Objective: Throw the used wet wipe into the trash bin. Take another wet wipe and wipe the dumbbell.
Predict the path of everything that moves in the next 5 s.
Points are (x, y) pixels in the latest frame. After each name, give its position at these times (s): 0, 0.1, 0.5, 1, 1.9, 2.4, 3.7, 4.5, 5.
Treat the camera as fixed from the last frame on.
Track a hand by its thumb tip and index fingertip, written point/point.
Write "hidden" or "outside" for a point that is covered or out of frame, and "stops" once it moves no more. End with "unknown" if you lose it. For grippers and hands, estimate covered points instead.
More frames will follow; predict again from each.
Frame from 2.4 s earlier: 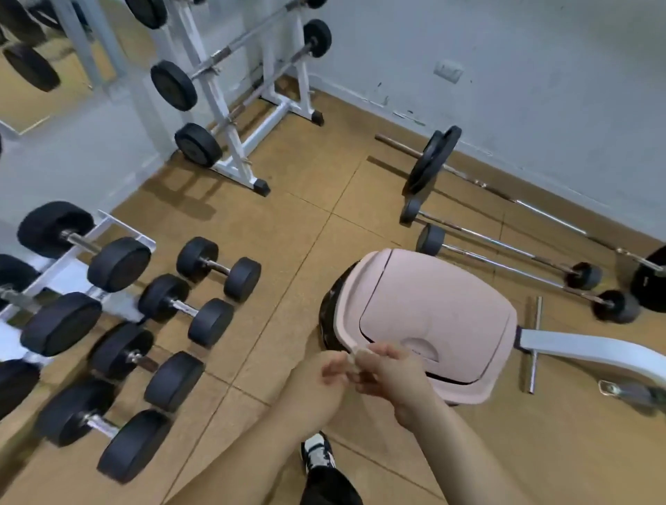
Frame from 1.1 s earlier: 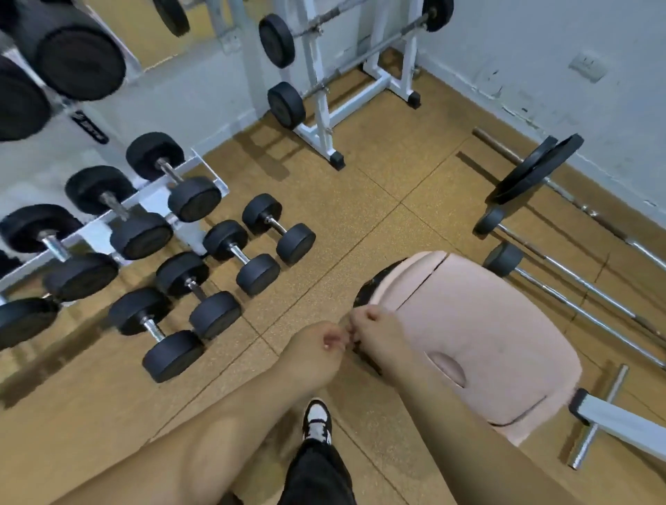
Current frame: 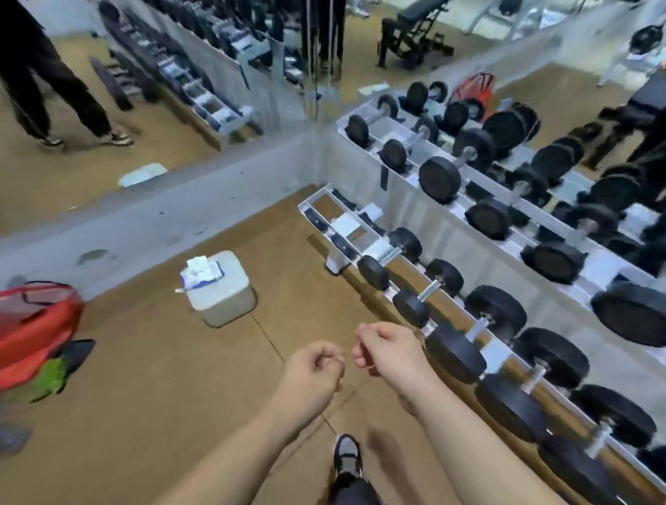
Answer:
white wet wipe: hidden hidden hidden hidden hidden (200, 265) (192, 260) (196, 259) (188, 254)
left hand: (338, 361)/(344, 369) (312, 321)/(319, 325) (175, 248)/(180, 248) (169, 248)/(171, 246) (194, 269)/(197, 267) (196, 269)/(197, 265) (187, 254)/(186, 256) (190, 255)/(191, 258) (184, 245)/(186, 249)
right hand: (362, 331)/(356, 355) (336, 293)/(334, 318) (203, 221)/(201, 234) (177, 231)/(178, 237) (203, 267)/(200, 266) (201, 271)/(199, 266) (198, 260)/(194, 261) (198, 263)/(198, 258) (190, 268)/(197, 264)

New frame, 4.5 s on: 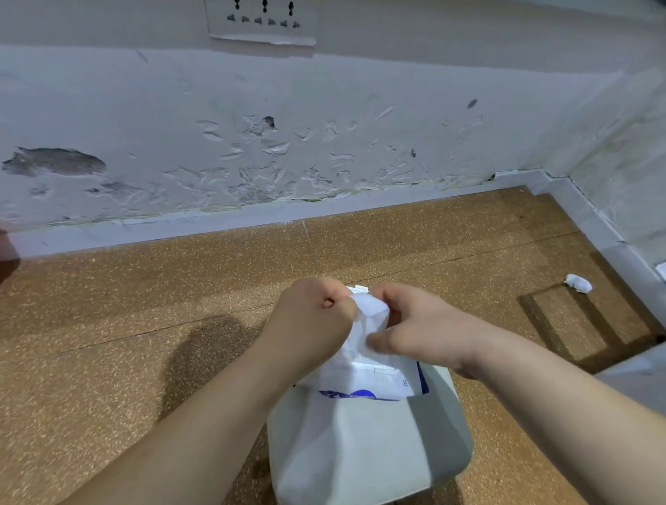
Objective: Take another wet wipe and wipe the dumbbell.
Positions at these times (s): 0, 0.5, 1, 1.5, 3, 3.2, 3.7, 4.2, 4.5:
white wet wipe: (362, 325) (357, 310) (343, 314) (328, 294) hidden hidden hidden hidden hidden
left hand: (345, 303)/(351, 317) (353, 266)/(357, 286) (356, 286)/(344, 262) (331, 267)/(326, 245) unknown
right hand: (367, 346)/(364, 321) (339, 363)/(354, 339) (360, 347)/(369, 336) (403, 301)/(374, 276) unknown

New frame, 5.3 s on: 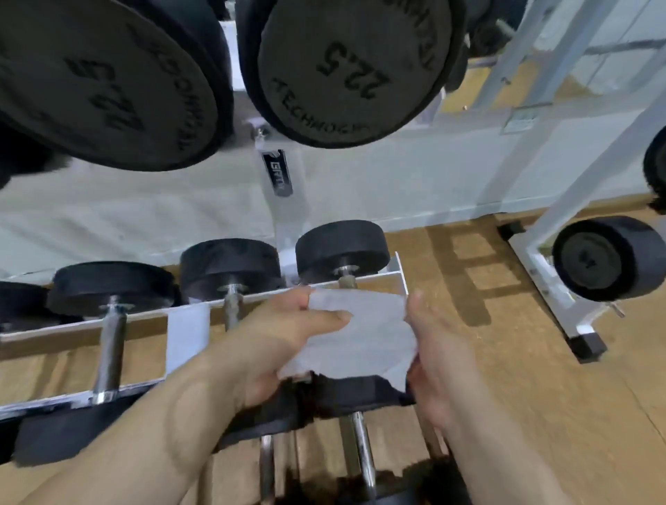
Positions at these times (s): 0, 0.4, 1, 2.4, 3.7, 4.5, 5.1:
white wet wipe: (356, 335) (340, 313) (314, 315) (337, 310) (340, 332) (338, 329) (331, 320)
left hand: (345, 317)/(348, 308) (330, 316)/(345, 302) (305, 298)/(316, 300) (335, 301)/(349, 286) (346, 308)/(356, 312) (342, 314)/(355, 319) (336, 311)/(342, 313)
right hand: (414, 289)/(380, 301) (364, 272)/(351, 292) (377, 281)/(379, 291) (360, 313)/(362, 326) (363, 314)/(364, 325) (363, 312)/(367, 325) (363, 313)/(371, 318)

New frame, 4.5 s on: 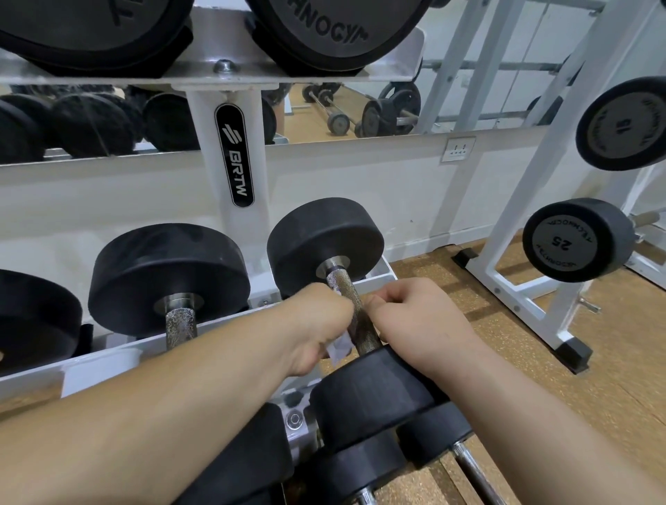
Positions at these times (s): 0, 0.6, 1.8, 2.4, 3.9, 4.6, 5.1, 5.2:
white wet wipe: (338, 338) (323, 333) (330, 296) (343, 344) (364, 276) (361, 305) (344, 280) (343, 312)
left hand: (339, 317)/(359, 318) (330, 318)/(337, 321) (314, 294)/(334, 283) (339, 331)/(362, 332) (312, 299)/(360, 274) (339, 332)/(378, 335) (340, 306)/(367, 310) (333, 309)/(361, 299)
right hand: (373, 298)/(380, 317) (374, 297)/(381, 310) (370, 294)/(386, 315) (376, 301)/(392, 324) (387, 306)/(376, 302) (397, 308)/(379, 300) stops

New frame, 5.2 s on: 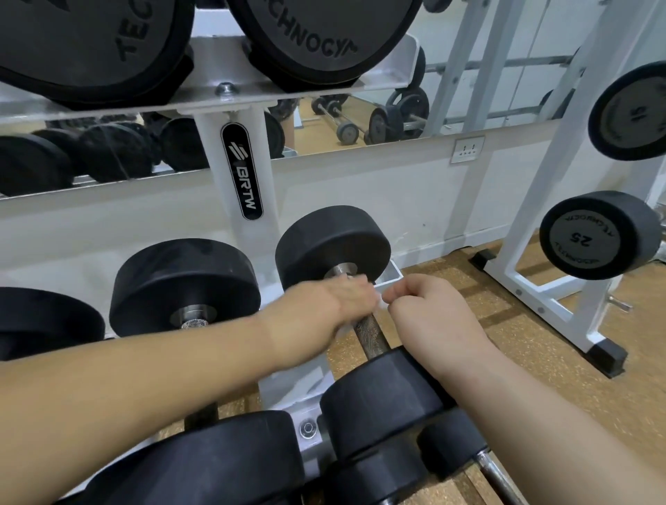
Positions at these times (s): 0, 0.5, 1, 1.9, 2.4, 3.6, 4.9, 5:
white wet wipe: (352, 318) (385, 284) (384, 282) (372, 274) (377, 286) (367, 303) (386, 286) (365, 293)
left hand: (341, 315)/(369, 304) (374, 271)/(398, 260) (379, 267)/(386, 264) (379, 248)/(390, 254) (385, 254)/(396, 261) (336, 244)/(333, 200) stops
right hand: (398, 311)/(381, 307) (404, 266)/(386, 274) (400, 275)/(403, 267) (407, 247)/(404, 266) (418, 249)/(408, 253) (364, 295)/(356, 302) (393, 288)/(382, 294) (380, 297)/(363, 301)

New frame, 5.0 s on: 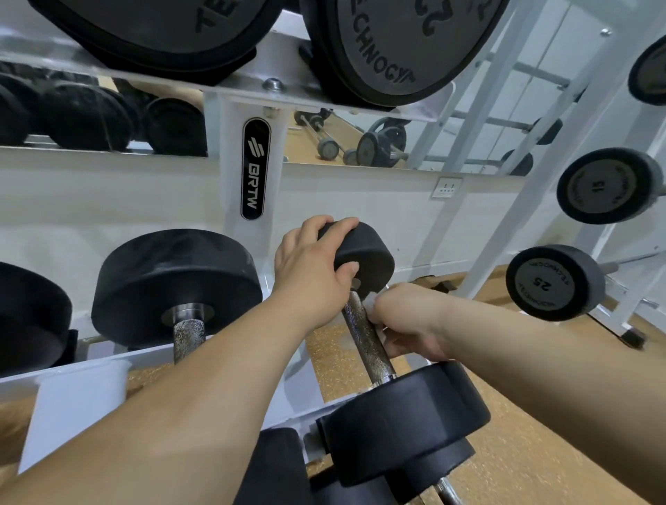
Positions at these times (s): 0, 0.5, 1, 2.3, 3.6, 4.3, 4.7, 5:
white wet wipe: (370, 312) (376, 327) (375, 327) (401, 328) (388, 342) (369, 354) (370, 365) (397, 311)
right hand: (384, 319)/(370, 321) (400, 339)/(382, 347) (383, 322)/(372, 327) (415, 317)/(411, 331) (410, 353)/(395, 357) (381, 346)/(396, 360) (380, 346)/(391, 371) (410, 301)/(397, 302)

